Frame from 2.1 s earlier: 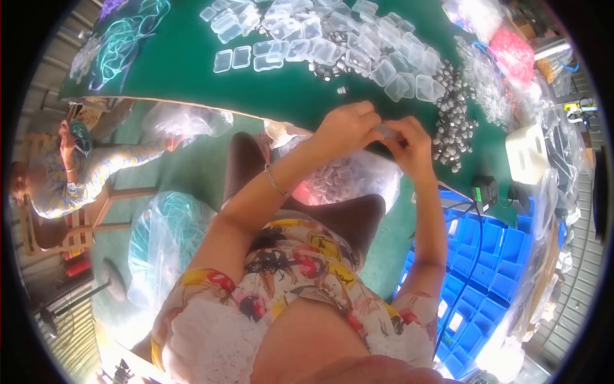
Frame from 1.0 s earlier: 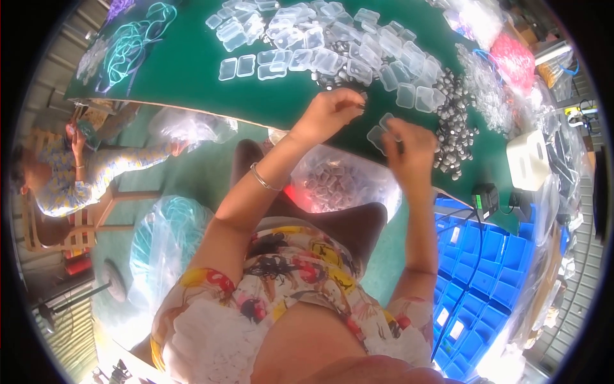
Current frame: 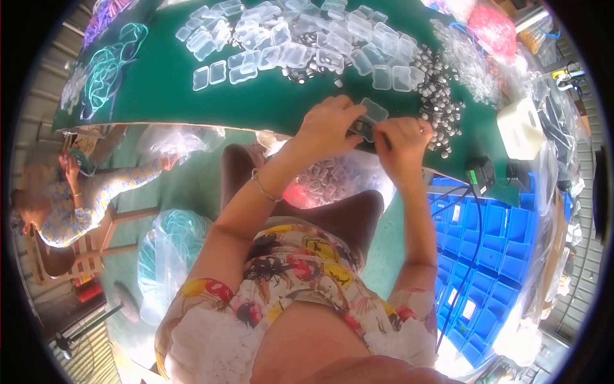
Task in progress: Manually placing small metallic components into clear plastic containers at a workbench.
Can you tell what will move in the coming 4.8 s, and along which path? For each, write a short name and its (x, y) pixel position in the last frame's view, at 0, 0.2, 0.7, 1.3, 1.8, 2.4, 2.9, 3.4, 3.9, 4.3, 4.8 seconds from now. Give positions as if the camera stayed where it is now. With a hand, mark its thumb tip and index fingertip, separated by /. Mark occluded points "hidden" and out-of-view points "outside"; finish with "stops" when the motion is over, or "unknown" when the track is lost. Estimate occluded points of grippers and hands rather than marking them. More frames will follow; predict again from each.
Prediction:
clear plastic hinged box: (408, 79) (408, 79) (408, 79) (402, 76) (366, 104) (371, 111) (369, 107) (369, 120) (369, 130) hidden hidden
clear plastic hinged box: hidden hidden hidden hidden hidden hidden hidden hidden hidden (392, 71) (377, 112)
left hand: (356, 136)/(364, 110) (355, 137)/(362, 111) (359, 137)/(363, 104) (356, 165)/(351, 155) (342, 83)/(338, 77) (359, 116)/(359, 108) (367, 122)/(366, 107) (366, 131)/(363, 104) (360, 135)/(353, 128) (359, 168)/(359, 153) (313, 81)/(308, 76)
right hand: (380, 130)/(380, 130) (371, 138)/(372, 136) (377, 127)/(382, 109) (392, 101)/(395, 86) (365, 124)/(368, 118) (418, 126)/(417, 120) (385, 116)/(375, 105) (383, 122)/(384, 103) (376, 114)/(377, 98) (399, 84)/(402, 72) (389, 113)/(396, 101)

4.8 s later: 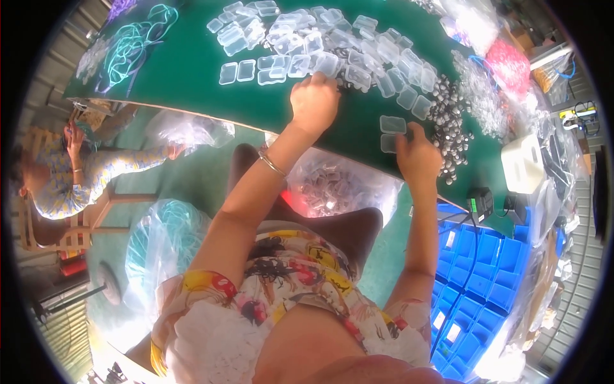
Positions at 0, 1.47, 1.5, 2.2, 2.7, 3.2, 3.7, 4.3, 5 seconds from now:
clear plastic hinged box: (414, 102) (414, 102) (414, 102) (414, 102) (397, 111) (383, 122) (383, 122) (383, 122) (381, 128)
left hand: (336, 95)/(332, 89) (386, 148)/(387, 132) (386, 149)/(388, 131) (380, 147)/(378, 138) (354, 142)/(355, 132) (350, 119)/(354, 114) (346, 122)/(350, 118) (348, 121)/(349, 115) (372, 141)/(378, 127)
right hand: (404, 136)/(411, 125) (404, 137)/(408, 132) (405, 134)/(409, 127) (386, 152)/(389, 140) (401, 130)/(400, 118) (420, 113)/(421, 105) (413, 120)/(412, 113) (393, 132)/(396, 123) (390, 128)/(393, 118)

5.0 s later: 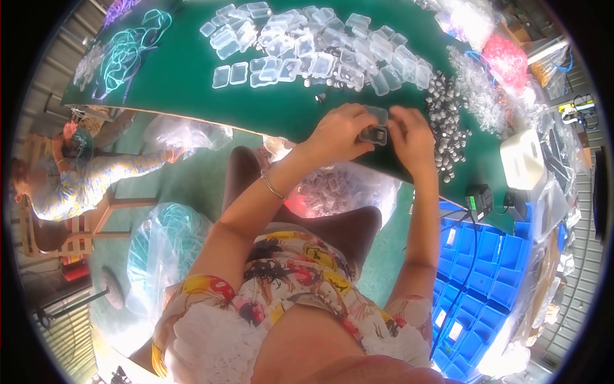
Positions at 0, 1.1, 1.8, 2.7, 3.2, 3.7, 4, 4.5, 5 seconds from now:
clear plastic hinged box: hidden (355, 75) (380, 131) (384, 133) (380, 132) (383, 139) (372, 140) hidden hidden
clear plastic hinged box: (386, 81) (386, 81) (386, 81) (386, 81) (386, 81) (386, 81) (386, 81) (390, 93) (403, 128)
left hand: (367, 141)/(372, 126) (353, 183)/(354, 174) (332, 108)/(335, 100) (374, 136)/(375, 129) (373, 147)/(375, 131) (374, 144)/(379, 124) (365, 139)/(358, 133) (352, 113)/(354, 104) (356, 106)/(349, 102)
right hand: (385, 127)/(388, 116) (357, 89)/(360, 83) (431, 139)/(435, 134) (398, 141)/(396, 131) (400, 135)/(394, 122) (387, 145)/(391, 131) (375, 142)/(377, 130) (388, 107)/(393, 106) (420, 136)/(421, 131)

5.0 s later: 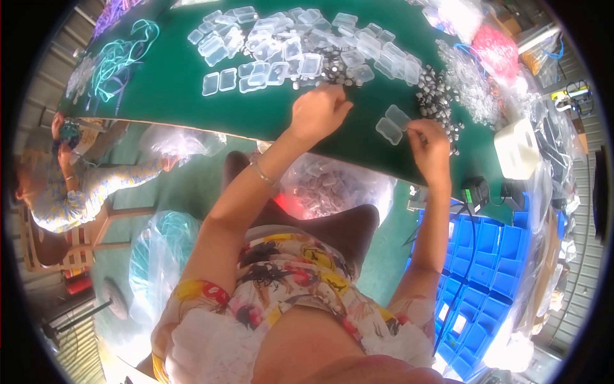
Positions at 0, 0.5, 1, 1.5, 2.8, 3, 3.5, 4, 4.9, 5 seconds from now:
clear plastic hinged box: (358, 67) (358, 67) (358, 67) (358, 67) (356, 89) (374, 103) (376, 129) stops
left hand: (345, 106)/(339, 102) (363, 116)/(365, 112) (381, 127)/(379, 123) (377, 139)/(384, 113) (340, 104)/(340, 91) (351, 100)/(353, 87) (359, 103)/(359, 101) (347, 117)/(351, 114) (371, 148)/(376, 124) (371, 149)/(377, 125)
right hand: (411, 132)/(412, 126) (422, 121)/(423, 117) (395, 132)/(398, 125) (400, 121)/(403, 110) (368, 107)/(367, 92) (386, 111)/(385, 99) (402, 124)/(406, 117) (417, 128)/(420, 127) (388, 124)/(388, 113) (387, 125)/(388, 113)

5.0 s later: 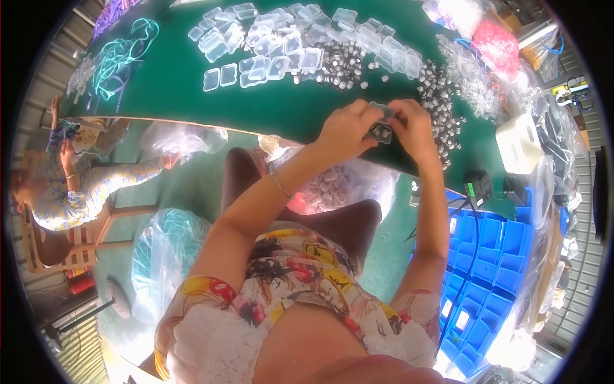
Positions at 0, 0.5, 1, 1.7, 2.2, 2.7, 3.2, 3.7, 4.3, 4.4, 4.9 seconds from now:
clear plastic hinged box: (381, 123) (380, 120) (381, 121) (382, 130) (359, 157) hidden hidden hidden hidden hidden hidden
clear plastic hinged box: hidden hidden hidden hidden hidden (337, 72) (365, 105) stops
clear plastic box lid: hidden hidden hidden hidden hidden (353, 76) (379, 121) (368, 133) (484, 95) (500, 76) hidden
left hand: (373, 143)/(379, 119) (372, 143)/(385, 127) (373, 143)/(383, 137) (373, 135)/(377, 112) (350, 161)/(345, 150) (319, 124)/(320, 112) (330, 84)/(333, 77) (326, 84)/(332, 77) (328, 102)/(329, 95) (325, 108)/(327, 102) (331, 119)/(330, 112)
right hand: (389, 119)/(390, 107) (391, 129)/(391, 125) (390, 131)/(389, 128) (388, 135)/(389, 119) (344, 96)/(343, 86) (355, 87)/(355, 83) (383, 131)/(381, 126) (372, 150)/(372, 145) (478, 100)/(481, 98) (494, 89)/(499, 85) unknown

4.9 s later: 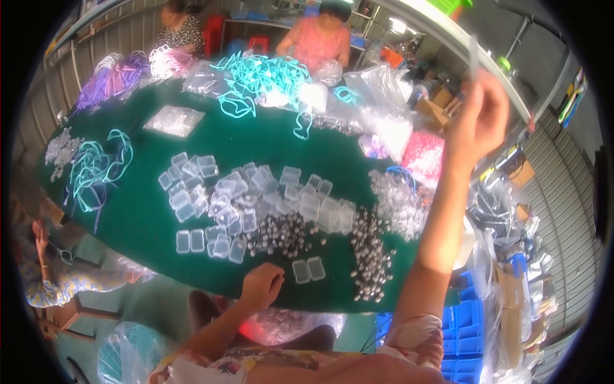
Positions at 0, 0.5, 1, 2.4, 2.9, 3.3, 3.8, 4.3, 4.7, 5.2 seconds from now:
clear plastic hinged box: (309, 270) (309, 270) (309, 270) (301, 276) (298, 278) (298, 274) (300, 278) (302, 295) hidden hidden
clear plastic hinged box: hidden hidden hidden hidden hidden hidden hidden (338, 235) (340, 219) (323, 279)
left hand: (281, 281)/(281, 275) (283, 288)/(281, 283) (282, 273)/(283, 266) (296, 279)/(293, 274) (290, 288)/(295, 281) (292, 287)/(295, 270) (294, 289)/(294, 270) (294, 299)/(289, 293) (300, 326)/(298, 317) (297, 247)/(295, 243)
right hand: (473, 83)/(477, 74) outside (365, 232)/(367, 227) (308, 280)/(309, 268) (296, 290)/(298, 280) (304, 284)/(306, 275) (310, 276)/(313, 266) (305, 284)/(303, 277) (341, 228)/(338, 215) (324, 273)/(339, 253)

